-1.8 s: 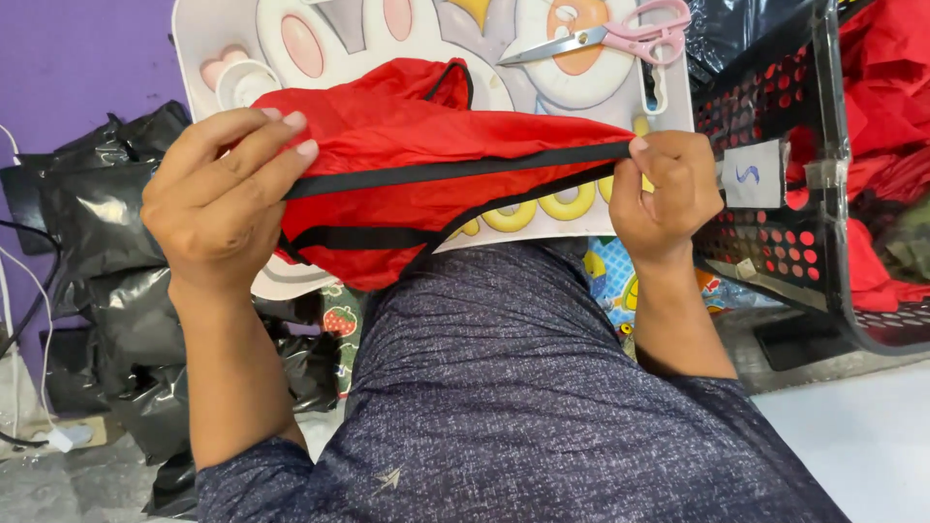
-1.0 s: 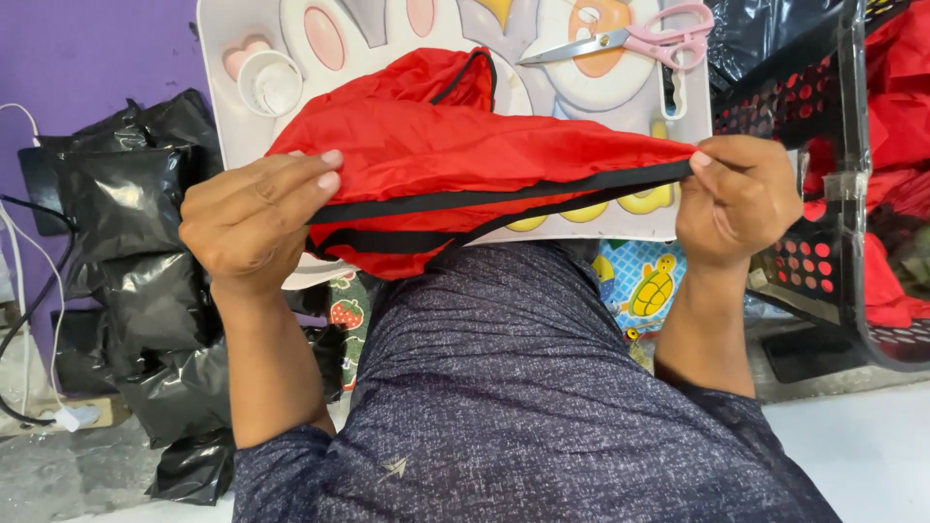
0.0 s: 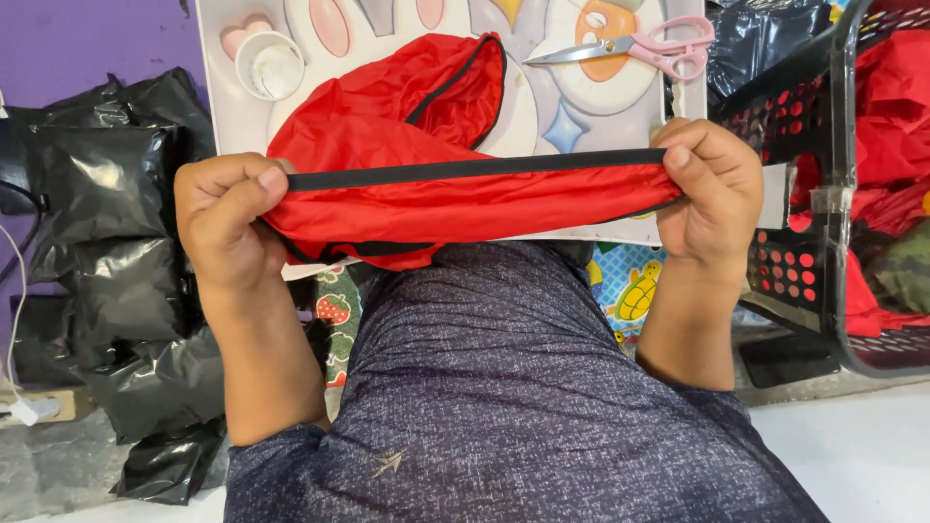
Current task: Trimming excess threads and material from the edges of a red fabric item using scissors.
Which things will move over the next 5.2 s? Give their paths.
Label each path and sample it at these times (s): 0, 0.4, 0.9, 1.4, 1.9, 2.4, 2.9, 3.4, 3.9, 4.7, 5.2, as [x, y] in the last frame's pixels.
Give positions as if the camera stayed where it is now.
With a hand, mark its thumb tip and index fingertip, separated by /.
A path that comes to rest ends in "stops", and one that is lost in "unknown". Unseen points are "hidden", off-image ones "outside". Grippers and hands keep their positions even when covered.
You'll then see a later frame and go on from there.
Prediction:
red fabric cover with black trim: [414, 153] [411, 153] [394, 130] [409, 146] [402, 143] [402, 147] [408, 136] [395, 131] stops
left hand: [278, 183]/[256, 216] [328, 181]/[338, 173] [458, 195]/[446, 209] [328, 179]/[321, 231] [273, 192]/[299, 238] [332, 180]/[333, 227] [493, 251]/[499, 229] [489, 182]/[495, 175] [496, 191]/[496, 177] [492, 190]/[495, 186] [489, 193]/[495, 195]
right hand: [673, 147]/[661, 163] [660, 150]/[655, 140] [514, 185]/[523, 184] [635, 172]/[624, 177] [661, 175]/[650, 183] [620, 186]/[614, 188] [586, 169]/[589, 172] [547, 191]/[553, 178] [510, 180]/[513, 180] [507, 182]/[513, 184] [507, 185]/[513, 189]

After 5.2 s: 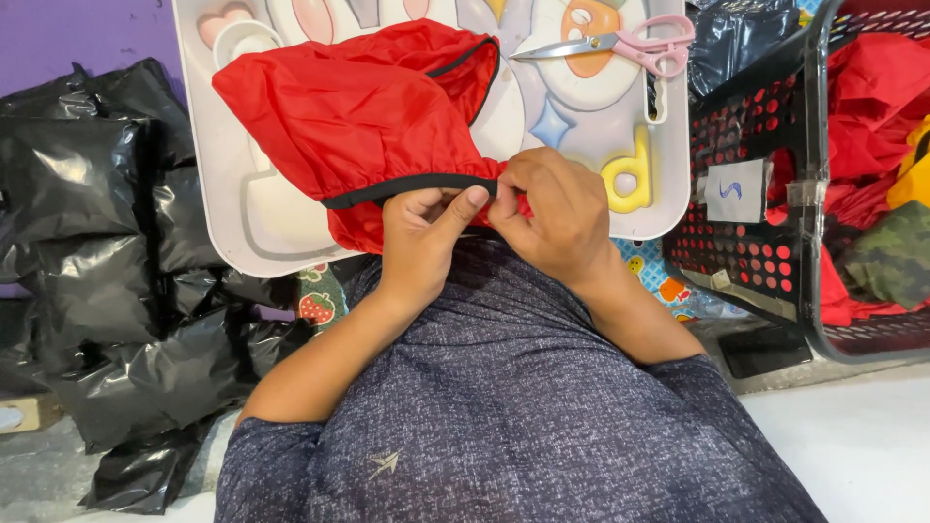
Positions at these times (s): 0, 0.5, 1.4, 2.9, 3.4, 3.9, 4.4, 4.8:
red fabric cover with black trim: [381, 123] [376, 126] [391, 115] [418, 102] [392, 107] [406, 102] [415, 96] [401, 98]
left hand: [482, 185]/[488, 187] [466, 181]/[479, 186] [382, 159]/[430, 174] [435, 185]/[451, 173] [486, 193]/[477, 185] [482, 190]/[472, 171] [481, 184]/[474, 176] [462, 173]/[455, 160]
right hand: [501, 176]/[506, 181] [491, 198]/[494, 191] [524, 183]/[531, 173] [524, 192]/[552, 199] [512, 190]/[511, 184] [499, 182]/[499, 180] [498, 181]/[500, 189] [624, 102]/[614, 97]

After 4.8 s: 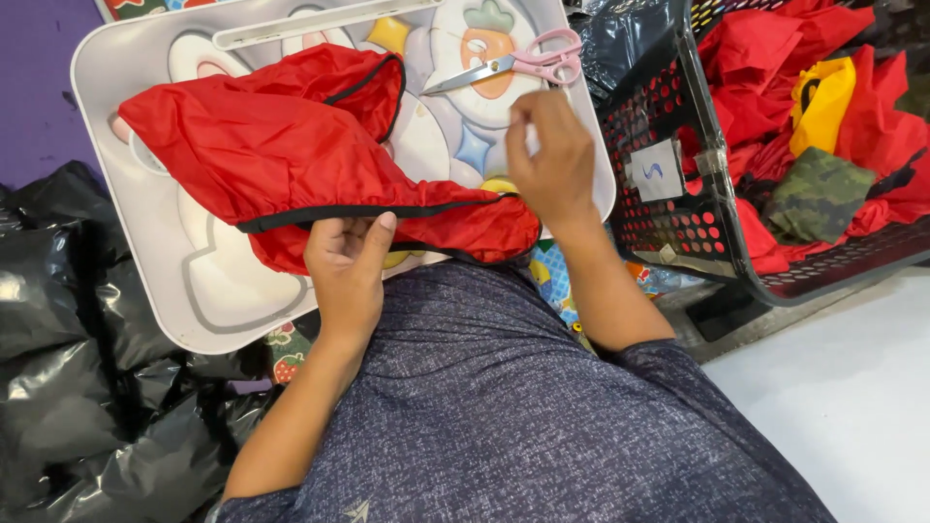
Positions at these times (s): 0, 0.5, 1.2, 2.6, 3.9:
red fabric cover with black trim: [312, 160] [312, 154] [292, 162] [282, 171] [279, 168]
pink-handled scissors: [504, 64] [502, 68] [511, 90] [474, 199] [479, 206]
left hand: [387, 216]/[378, 205] [379, 212]/[373, 204] [377, 212]/[352, 191] [346, 222]/[333, 204] [352, 220]/[341, 209]
right hand: [521, 121]/[511, 119] [569, 88]/[554, 68] [542, 142]/[547, 131] [506, 218]/[511, 196] [512, 221]/[512, 205]

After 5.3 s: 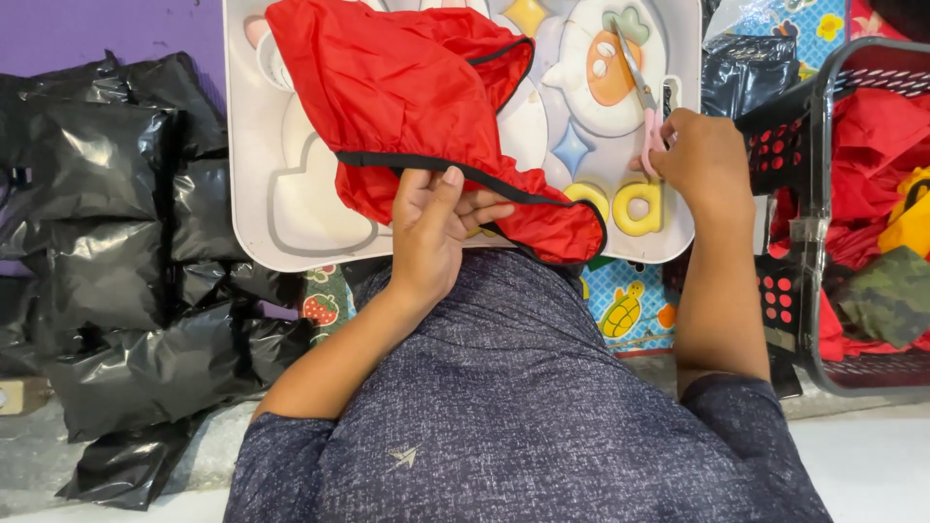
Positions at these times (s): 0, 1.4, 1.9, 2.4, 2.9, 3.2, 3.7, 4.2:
red fabric cover with black trim: [418, 109] [447, 99] [480, 105] [504, 123] [494, 147] [497, 147] [504, 135] [497, 141]
pink-handled scissors: [648, 105] [668, 93] stops
left hand: [454, 174]/[456, 151] [421, 145]/[448, 140] [521, 251]/[526, 225] [500, 175]/[508, 177] [504, 199]/[504, 185] [504, 193]/[508, 185] [515, 179]/[520, 181] [496, 179]/[504, 184]
right hand: [652, 160]/[668, 142] [571, 165]/[606, 140] [554, 159]/[549, 155] [559, 172]/[546, 174] [541, 184]/[530, 180] [525, 188]/[520, 185] [531, 180]/[529, 174] [542, 169]/[539, 166]

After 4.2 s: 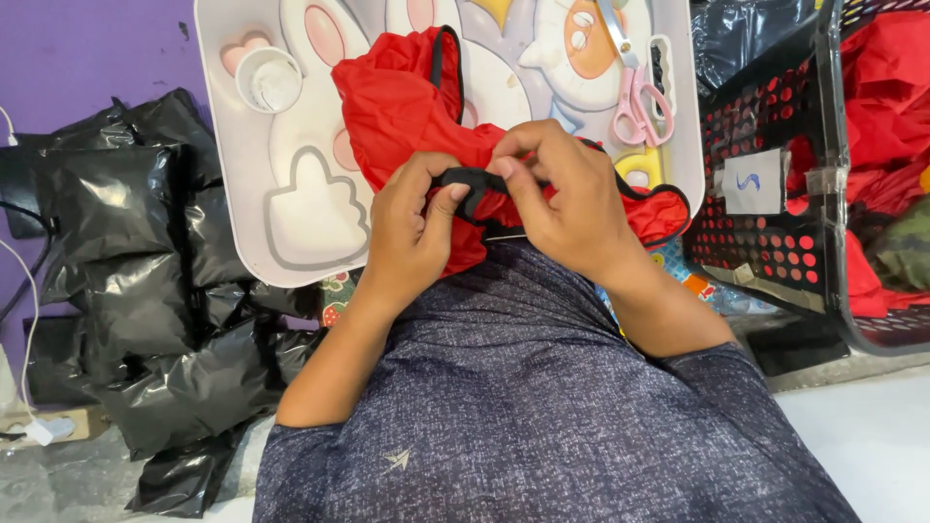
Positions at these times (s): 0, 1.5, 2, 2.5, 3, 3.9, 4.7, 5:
red fabric cover with black trim: [450, 138] [447, 152] [455, 153] [443, 159] [448, 158] [451, 158] stops
pink-handled scissors: [629, 61] [628, 57] [714, 36] [568, 133] [541, 176] [513, 202] [522, 205] [513, 202]
left hand: [456, 176]/[466, 179] [438, 170]/[451, 168] [432, 169]/[442, 162] [418, 170]/[429, 172] [400, 168]/[406, 170] [415, 174]/[419, 170] stops
right hand: [499, 160]/[495, 157] [617, 117]/[640, 103] [667, 132]/[672, 102] [541, 236]/[550, 191] [529, 275]/[540, 216] [522, 283]/[536, 241] [526, 295]/[542, 242] [522, 283]/[537, 239]

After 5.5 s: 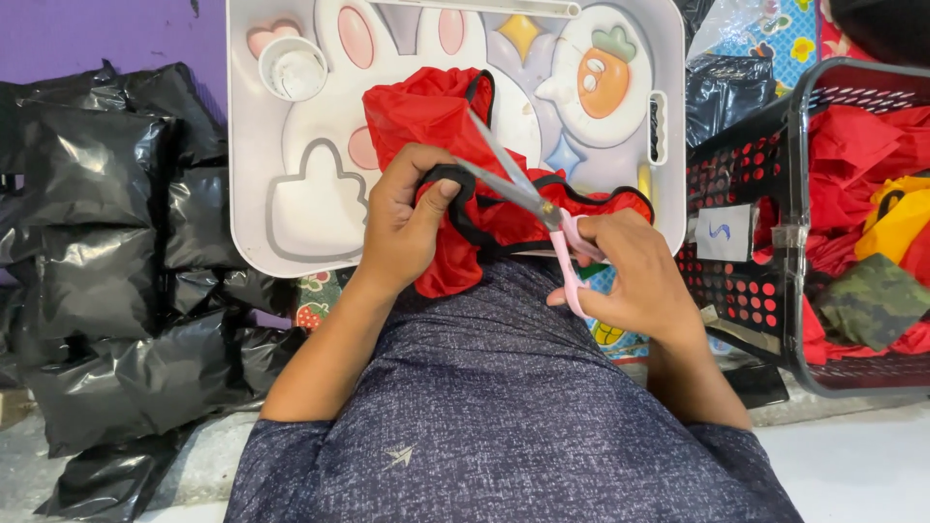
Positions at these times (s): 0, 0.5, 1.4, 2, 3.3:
red fabric cover with black trim: [468, 167] [468, 178] [458, 175] [451, 179] [465, 168]
left hand: [448, 176]/[457, 172] [457, 188]/[464, 182] [463, 195]/[464, 194] stops
right hand: [547, 292]/[567, 242] [560, 280]/[563, 241] [577, 283]/[575, 243] [587, 265]/[592, 236] [567, 266]/[570, 240]

